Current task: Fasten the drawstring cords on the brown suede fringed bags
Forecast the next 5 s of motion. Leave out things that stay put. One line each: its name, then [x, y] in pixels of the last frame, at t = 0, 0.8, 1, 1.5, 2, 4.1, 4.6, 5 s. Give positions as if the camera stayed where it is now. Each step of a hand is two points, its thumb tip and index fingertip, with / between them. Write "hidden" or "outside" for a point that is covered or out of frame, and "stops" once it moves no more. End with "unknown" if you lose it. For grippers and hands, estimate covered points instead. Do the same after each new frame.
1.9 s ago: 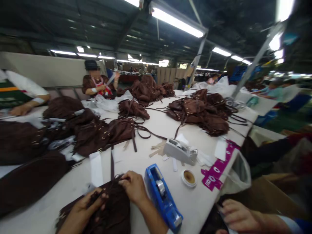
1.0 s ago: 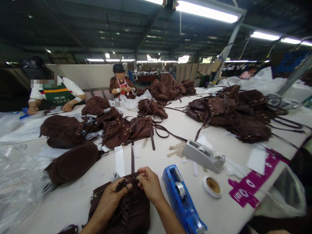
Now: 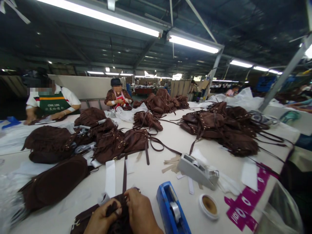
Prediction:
brown suede fringed drawstring bag: [115, 223] outside outside outside outside [145, 196] [137, 212] [127, 230]
left hand: [123, 208]/[119, 212] [124, 204]/[123, 200] [124, 206]/[122, 208] [128, 204]/[123, 206] [127, 211]/[123, 207] unknown
right hand: [130, 206]/[123, 198] [128, 206]/[123, 197] [131, 202]/[126, 194] [125, 206]/[122, 205] [122, 201]/[120, 201] outside outside [142, 191]/[142, 192]

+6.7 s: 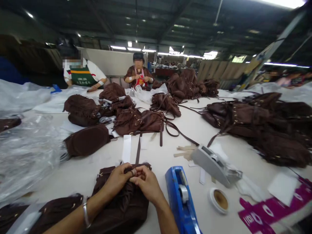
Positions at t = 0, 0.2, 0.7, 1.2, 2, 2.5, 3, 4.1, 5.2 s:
brown suede fringed drawstring bag: [124, 200] [125, 198] [127, 193] [127, 193] [128, 190] [130, 192] [126, 185] [116, 204] [91, 217]
right hand: [132, 177]/[134, 171] [139, 172]/[137, 172] [135, 173]/[135, 171] [138, 171]/[134, 166] [129, 171]/[127, 171] [157, 173]/[153, 171] [148, 174]/[145, 167] [124, 217]/[124, 203] [91, 196]/[103, 191]

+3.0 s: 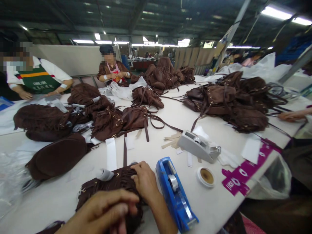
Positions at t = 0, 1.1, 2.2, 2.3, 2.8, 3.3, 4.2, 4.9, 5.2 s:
brown suede fringed drawstring bag: [112, 195] [98, 223] outside outside [87, 232] outside [82, 229] [82, 228] [85, 227]
left hand: [124, 195]/[131, 196] outside/[95, 225] outside outside outside/[71, 223] outside/[53, 233] [57, 224]/[68, 218] [59, 219]/[69, 218] [59, 221]/[68, 222]
right hand: [136, 175]/[132, 169] outside/[106, 220] [67, 225]/[83, 212] [71, 226]/[85, 210] outside/[73, 218] [62, 227]/[57, 227] [76, 206]/[80, 206] [77, 204]/[78, 204] [83, 198]/[84, 197]

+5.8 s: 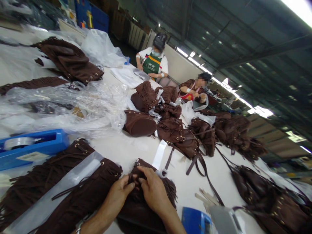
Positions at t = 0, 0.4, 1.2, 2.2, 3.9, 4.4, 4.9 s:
brown suede fringed drawstring bag: [144, 201] [145, 201] [145, 201] [145, 201] [155, 191] [150, 197] [149, 198]
left hand: [137, 183]/[139, 178] [133, 181]/[135, 167] [132, 184]/[131, 165] [136, 180]/[135, 174] unknown
right hand: [143, 181]/[137, 169] [136, 180]/[135, 178] [135, 180]/[131, 181] [139, 177]/[138, 177] [146, 181]/[143, 172] [150, 177]/[145, 170] [144, 172]/[141, 169]

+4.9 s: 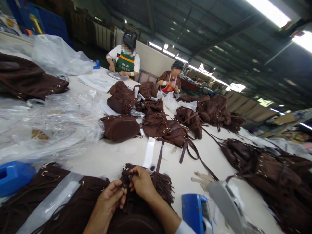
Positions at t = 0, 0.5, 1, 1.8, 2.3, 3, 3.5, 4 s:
left hand: [127, 188]/[124, 188] [127, 187]/[125, 189] [129, 182]/[127, 181] [127, 187]/[127, 191] [129, 185]/[127, 191] [126, 181]/[126, 184] [127, 182]/[125, 185] [125, 184]/[125, 185]
right hand: [133, 177]/[129, 174] [129, 181]/[130, 179] [130, 179]/[127, 179] [133, 174]/[131, 175] [132, 176]/[130, 177] [131, 178]/[128, 179] [128, 181]/[126, 183] [131, 175]/[129, 176]

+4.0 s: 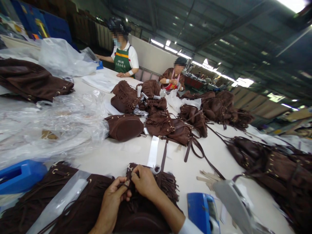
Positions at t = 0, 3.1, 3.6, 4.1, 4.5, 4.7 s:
brown suede fringed drawstring bag: [146, 201] hidden hidden [152, 200] [147, 204] [147, 202]

